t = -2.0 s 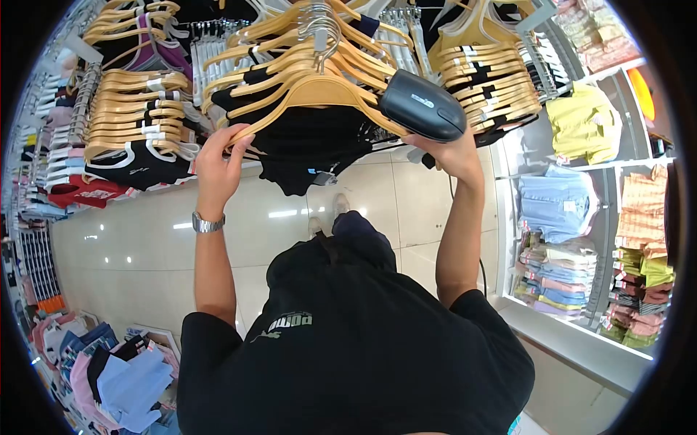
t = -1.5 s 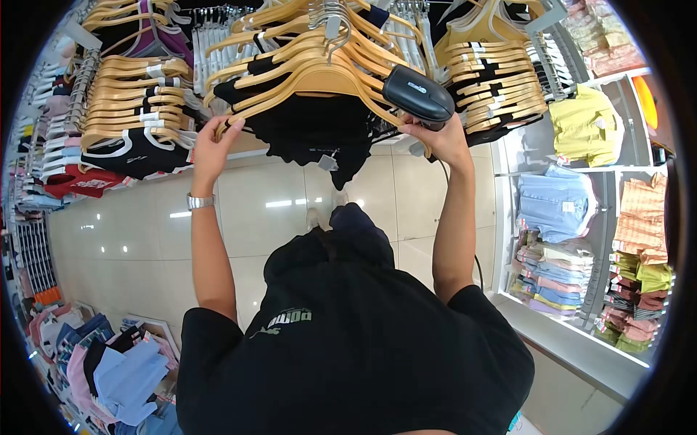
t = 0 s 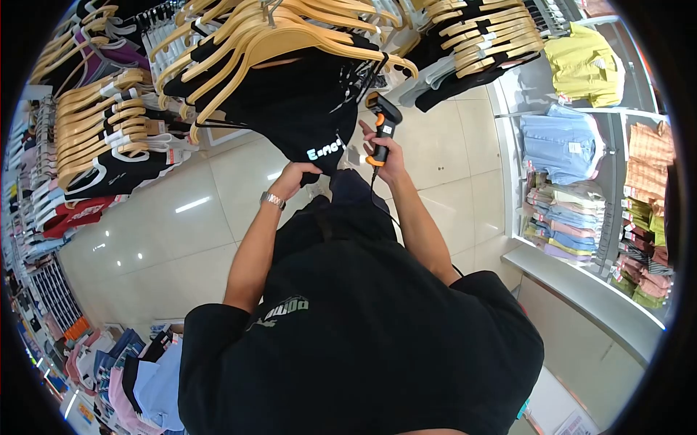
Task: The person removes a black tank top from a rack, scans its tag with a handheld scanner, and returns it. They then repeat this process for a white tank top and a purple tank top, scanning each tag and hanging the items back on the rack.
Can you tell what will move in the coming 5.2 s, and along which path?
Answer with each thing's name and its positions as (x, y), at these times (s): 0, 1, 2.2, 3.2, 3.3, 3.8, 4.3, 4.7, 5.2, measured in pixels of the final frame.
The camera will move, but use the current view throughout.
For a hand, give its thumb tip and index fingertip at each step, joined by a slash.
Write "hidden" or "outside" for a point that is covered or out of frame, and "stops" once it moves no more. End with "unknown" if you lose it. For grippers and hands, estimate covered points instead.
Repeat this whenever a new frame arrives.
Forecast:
handheld barcode scanner: (382, 125) (383, 168) (447, 149) (402, 191) (408, 193) (433, 162) (387, 171) (383, 150) (388, 145)
black tank top on wooden hanger: (310, 130) (324, 193) (330, 192) (329, 197) (333, 201) (332, 196) (320, 164) (326, 136) (340, 151)
left hand: (316, 170)/(321, 164) (310, 220)/(330, 203) (243, 213)/(254, 208) (301, 235)/(310, 224) (299, 235)/(307, 223) (263, 239)/(278, 243) (290, 198)/(282, 194) (302, 69)/(311, 62) (309, 38)/(304, 38)
right hand: (377, 141)/(368, 138) (386, 187)/(364, 187) (436, 171)/(432, 140) (401, 209)/(381, 202) (411, 211)/(384, 207) (424, 184)/(412, 163) (383, 196)/(371, 179) (379, 173)/(366, 160) (383, 169)/(371, 156)

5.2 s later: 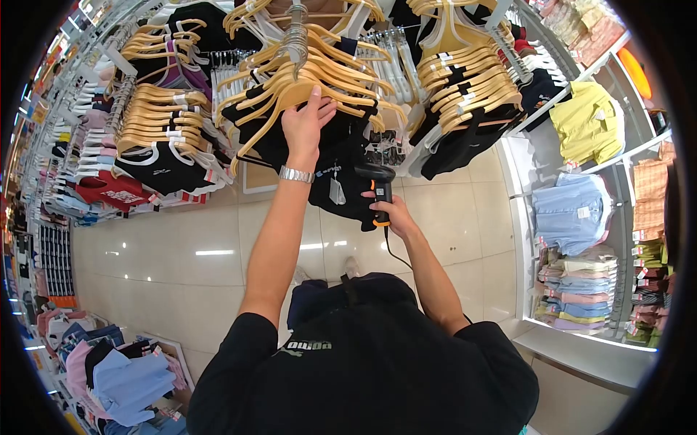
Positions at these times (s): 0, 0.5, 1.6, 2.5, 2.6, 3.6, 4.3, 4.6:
handheld barcode scanner: (380, 188) (385, 229) (414, 209) (417, 214) (413, 213) (361, 186) (368, 189) (376, 195)
black tank top on wooden hanger: (335, 179) (339, 215) (314, 226) (307, 154) (306, 154) (309, 154) (322, 196) (315, 202)
left hand: (317, 89)/(318, 91) (321, 168)/(306, 157) (266, 138)/(268, 145) (290, 79)/(293, 95) (291, 83)/(290, 97) (293, 164)/(282, 162) (310, 195)/(325, 195) (289, 212)/(298, 204)
right hand: (374, 208)/(366, 197) (376, 240)/(369, 231) (407, 229)/(402, 220) (410, 231)/(405, 225) (406, 229)/(401, 224) (362, 210)/(361, 191) (361, 210)/(354, 193) (368, 217)/(363, 206)

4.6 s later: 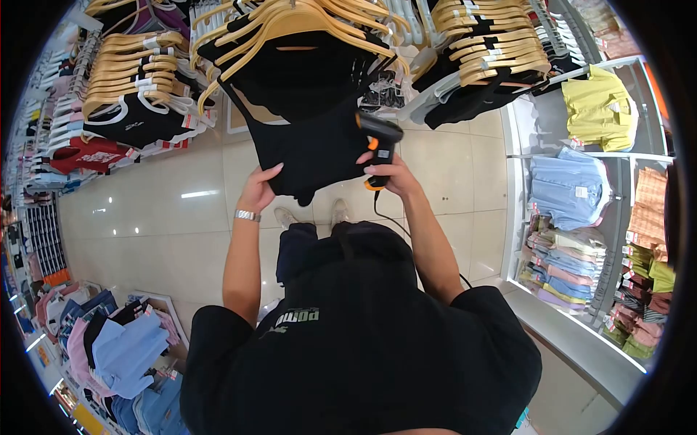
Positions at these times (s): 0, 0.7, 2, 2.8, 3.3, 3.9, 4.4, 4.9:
handheld barcode scanner: (381, 146) (427, 137) (413, 164) (379, 150) (363, 155) (352, 200) (342, 207) (348, 191)
black tank top on wooden hanger: (308, 150) (321, 154) (319, 175) (320, 155) (322, 138) (305, 122) (303, 118) (304, 105)
left hand: (278, 162)/(288, 152) (245, 160)/(257, 165) (267, 206)/(271, 213) (285, 188)/(289, 191) (322, 196)/(323, 187) (300, 171)/(295, 164) (297, 175)/(293, 167) (292, 172)/(286, 165)
right hand: (370, 171)/(364, 157) (410, 159)/(405, 142) (404, 190)/(394, 178) (376, 176)/(370, 166) (366, 178)/(365, 159) (357, 225)/(358, 211) (347, 235)/(353, 217) (353, 222)/(356, 205)

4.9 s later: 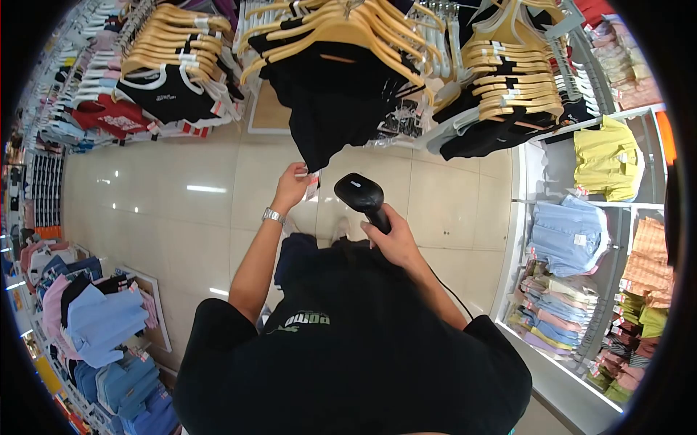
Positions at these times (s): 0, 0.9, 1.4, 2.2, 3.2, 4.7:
handheld barcode scanner: (363, 198) (410, 173) (464, 176) (527, 189) (596, 76) outside
black tank top on wooden hanger: (332, 114) (351, 88) (393, 140) (460, 142) (474, 70) outside
bunch of black tops on wooden hangers: (340, 33) (340, 33) (340, 33) (340, 33) (356, 27) (350, 33)
left hand: (309, 176)/(304, 167) (315, 37)/(311, 27) (395, 143)/(399, 139) (480, 209)/(490, 189) outside (336, 14)/(355, 15)
right hand: (363, 227)/(367, 212) (393, 202)/(397, 197) (422, 190)/(436, 186) (492, 190)/(503, 187) (562, 90)/(577, 86) outside

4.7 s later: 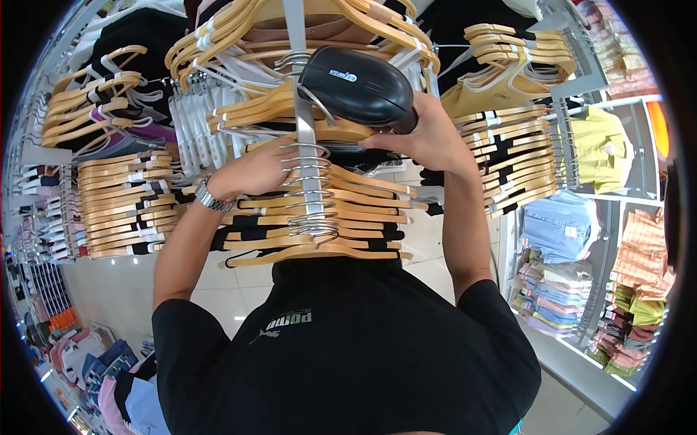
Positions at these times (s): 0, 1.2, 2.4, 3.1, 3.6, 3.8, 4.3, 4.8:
handheld barcode scanner: (359, 89) (373, 99) (400, 95) (393, 108) (400, 107) (405, 109) (451, 150) (468, 176)
black tank top on wooden hanger: (359, 158) (330, 148) (340, 145) (351, 146) (355, 155) (357, 168) stops
white tank top on wooden hanger: hidden hidden (340, 116) (343, 118) (343, 125) (341, 128) (368, 145) (385, 152)
bunch of black tops on wooden hangers: (321, 215) (314, 200) (314, 200) (320, 197) (320, 205) (320, 214) (315, 219) (320, 220)
left hand: (295, 175)/(318, 163) (285, 132)/(282, 127) (286, 121)/(287, 106) (284, 148)/(282, 134) (308, 160)/(325, 144) (297, 176)/(322, 152) (289, 180)/(315, 155) (279, 179)/(311, 151)
right hand: (369, 145)/(371, 111) (361, 152)/(357, 122) (374, 135)/(381, 106) (394, 141)/(396, 111) (398, 138)/(400, 109) (405, 136)/(409, 108) (432, 168)/(444, 148) (446, 192)/(467, 168)

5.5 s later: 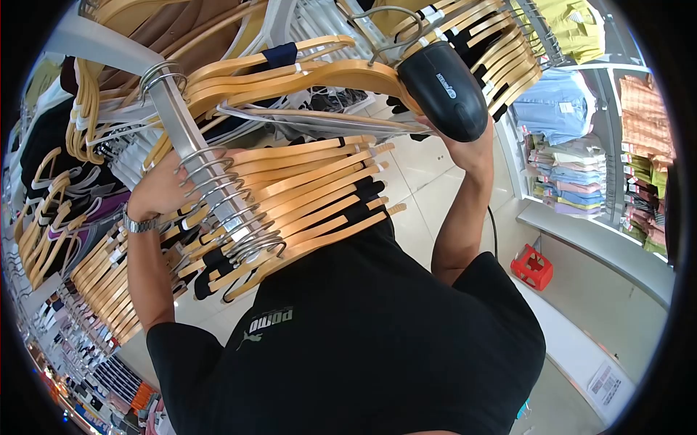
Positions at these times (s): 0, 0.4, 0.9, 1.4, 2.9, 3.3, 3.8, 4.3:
handheld barcode scanner: (443, 92) (437, 107) (372, 132) (372, 108) (488, 156) (504, 179) (527, 212) (546, 235)
black tank top on wooden hanger: (294, 150) (292, 149) (269, 153) (274, 150) (267, 126) (266, 120) (273, 121) (266, 106)
white tank top on wooden hanger: (332, 103) (323, 110) (290, 112) (298, 108) (407, 152) (430, 164) (444, 184) (463, 199)
bunch of black tops on wooden hangers: (283, 209) (284, 206) (278, 210) (282, 204) (272, 185) (274, 178) (282, 181) (277, 175)
left hand: (207, 185)/(223, 149) (205, 182)/(222, 152) (184, 180)/(189, 159) (172, 182)/(186, 163) (162, 167)/(164, 147) (161, 161)/(160, 144) (184, 164)/(182, 135) (170, 141)/(180, 132)
right hand: (425, 118)/(436, 98) (418, 133)/(432, 110) (392, 156)/(399, 129) (381, 139)/(386, 114) (465, 171)/(474, 159) (480, 189)/(492, 178) (501, 216)/(512, 208) (521, 235)/(530, 226)

